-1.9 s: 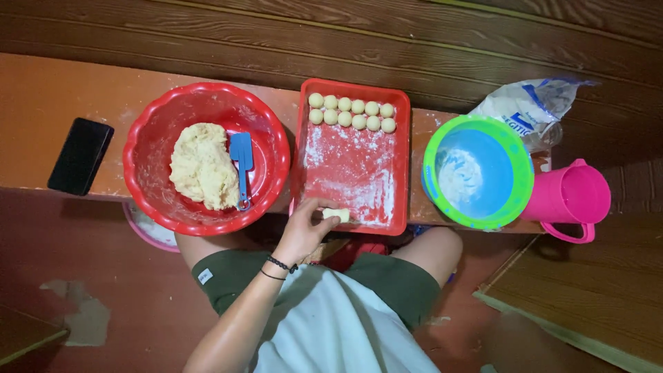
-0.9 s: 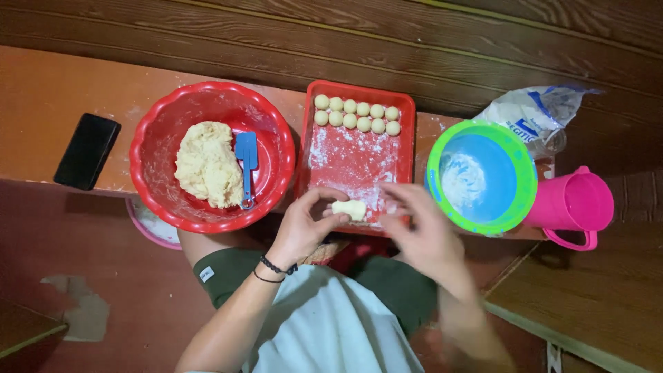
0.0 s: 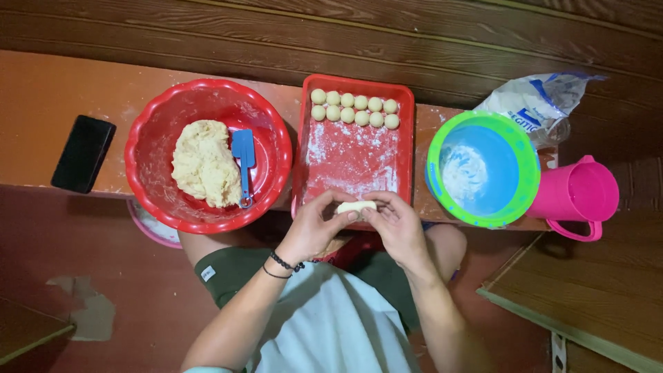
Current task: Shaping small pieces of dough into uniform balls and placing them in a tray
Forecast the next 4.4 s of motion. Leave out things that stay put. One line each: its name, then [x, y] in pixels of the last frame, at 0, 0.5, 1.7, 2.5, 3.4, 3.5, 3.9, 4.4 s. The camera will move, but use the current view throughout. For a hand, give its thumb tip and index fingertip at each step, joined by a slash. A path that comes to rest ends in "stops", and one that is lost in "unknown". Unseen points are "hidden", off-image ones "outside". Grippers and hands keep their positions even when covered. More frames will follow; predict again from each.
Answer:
small piece of pale dough: [356, 207] [357, 209] [353, 220] [358, 205] [355, 194] [348, 193] [356, 203] [357, 208]
left hand: [357, 220]/[355, 204] [350, 218]/[343, 204] [361, 229]/[362, 226] [355, 227]/[350, 182] [334, 195]/[338, 183] [334, 193]/[336, 178] [342, 215]/[352, 200] [350, 216]/[350, 205]
right hand: [361, 214]/[361, 198] [375, 209]/[377, 195] [357, 220]/[350, 211] [370, 184]/[367, 171] [365, 206]/[371, 188] [352, 216]/[355, 202] [359, 204]/[357, 196] [359, 195]/[362, 183]

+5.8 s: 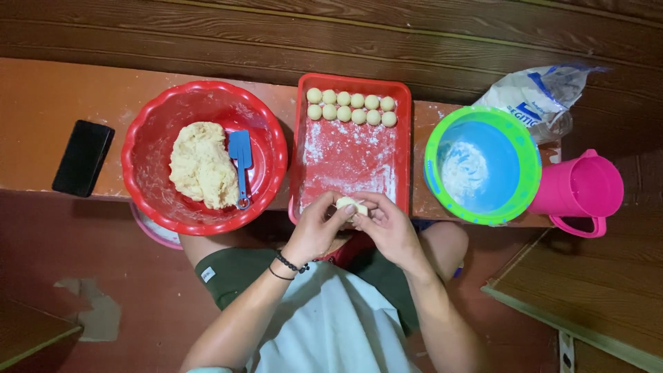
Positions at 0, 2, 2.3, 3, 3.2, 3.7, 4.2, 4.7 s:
small piece of pale dough: [351, 206] [330, 195] [333, 196] [341, 207] [335, 200] [336, 204] [348, 209] [350, 202]
left hand: [353, 210]/[350, 210] [330, 205]/[329, 196] [332, 205]/[331, 197] [341, 216]/[340, 206] [332, 205]/[333, 194] [332, 207]/[334, 200] [335, 199]/[345, 201] [348, 214]/[348, 195]

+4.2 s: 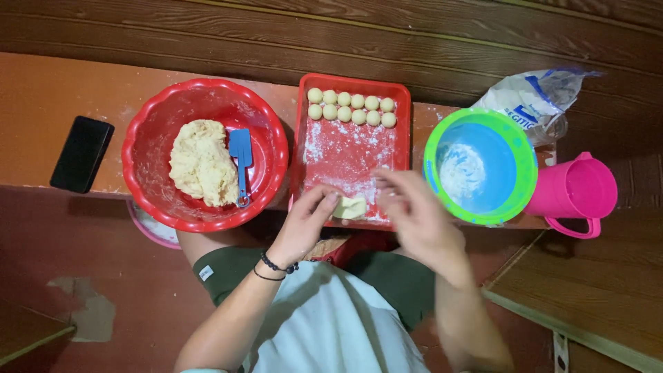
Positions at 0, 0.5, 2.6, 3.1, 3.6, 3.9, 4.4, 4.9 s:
small piece of pale dough: [349, 207] [350, 201] [322, 190] hidden hidden hidden [351, 184] [341, 199]
left hand: [337, 197]/[346, 200] [350, 213]/[349, 194] [323, 161]/[330, 169] [338, 174]/[355, 148] [306, 168]/[364, 149] [307, 185]/[369, 165] [354, 191]/[362, 172] [351, 205]/[352, 155]
right hand: [388, 197]/[379, 175] [350, 211]/[351, 196] [584, 343]/outside [336, 181]/[334, 135] [312, 204]/[321, 143] [298, 244]/[298, 172] [369, 158]/[376, 128] [389, 166]/[390, 143]

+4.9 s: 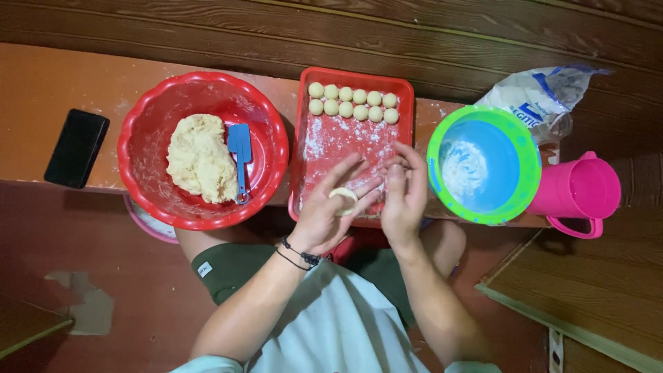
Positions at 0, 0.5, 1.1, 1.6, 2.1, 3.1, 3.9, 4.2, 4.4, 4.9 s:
small piece of pale dough: [344, 199] [351, 198] [358, 198] [355, 220] hidden hidden hidden hidden hidden hidden
left hand: [354, 205]/[356, 154] [295, 177]/[329, 138] [349, 177]/[363, 163] [346, 188]/[368, 169] [327, 199]/[351, 149] [337, 160]/[373, 143] [355, 154]/[372, 151] [357, 173]/[373, 161] [341, 148]/[358, 140] [349, 175]/[367, 171]
right hand: [393, 166]/[394, 143] [282, 239]/[295, 164] [391, 136]/[372, 123] [352, 185]/[350, 135] [331, 216]/[340, 144] [354, 195]/[363, 123] [351, 183]/[354, 129] [349, 164]/[355, 121] [338, 187]/[342, 136] [344, 167]/[351, 125]

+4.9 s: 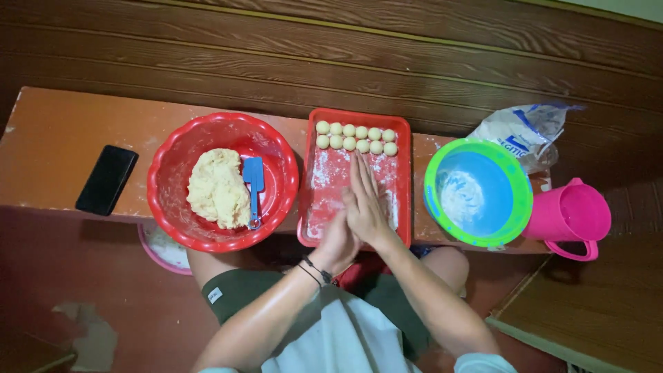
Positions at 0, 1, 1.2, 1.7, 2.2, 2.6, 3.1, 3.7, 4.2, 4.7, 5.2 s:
small piece of pale dough: hidden [340, 213] hidden hidden hidden hidden hidden [356, 213] [348, 217] [351, 219] [351, 224]
left hand: [346, 204]/[362, 200] [345, 182]/[357, 183] [335, 187]/[357, 177] [345, 193]/[356, 195] [341, 207]/[367, 203] [338, 208]/[357, 190] [336, 205]/[347, 197] [350, 212]/[355, 201] [348, 223]/[344, 210] [352, 231]/[346, 216] [356, 234]/[353, 220]
right hand: [340, 195]/[346, 159] [343, 198]/[349, 157] [324, 216]/[330, 166] [341, 198]/[351, 161] [321, 221]/[327, 176] [326, 218]/[334, 174] [332, 207]/[337, 178] [352, 227]/[354, 201] [345, 232]/[349, 211] [356, 225]/[355, 213] [361, 223]/[357, 219]

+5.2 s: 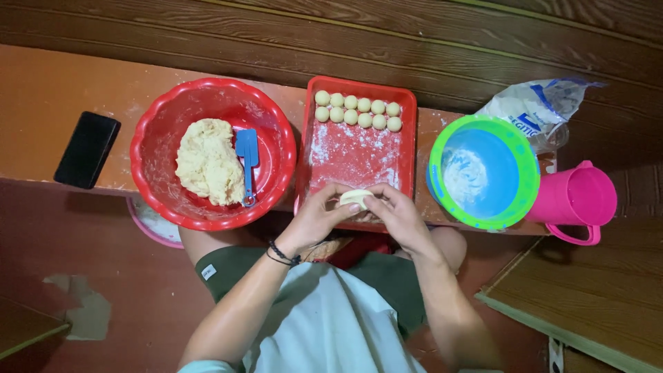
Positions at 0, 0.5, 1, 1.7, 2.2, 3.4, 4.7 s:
small piece of pale dough: [355, 198] [354, 203] [353, 197] [357, 201] [355, 200] [357, 179] [353, 201]
left hand: [360, 209]/[358, 194] [350, 213]/[346, 205] [354, 203]/[347, 183] [352, 206]/[348, 192] [340, 206]/[339, 191] [354, 200]/[360, 182] [355, 202]/[353, 188]
right hand: [366, 198]/[361, 192] [368, 202]/[365, 195] [367, 208]/[362, 190] [370, 197]/[367, 185] [380, 201]/[376, 188] [359, 200]/[365, 176] [356, 210]/[357, 190]

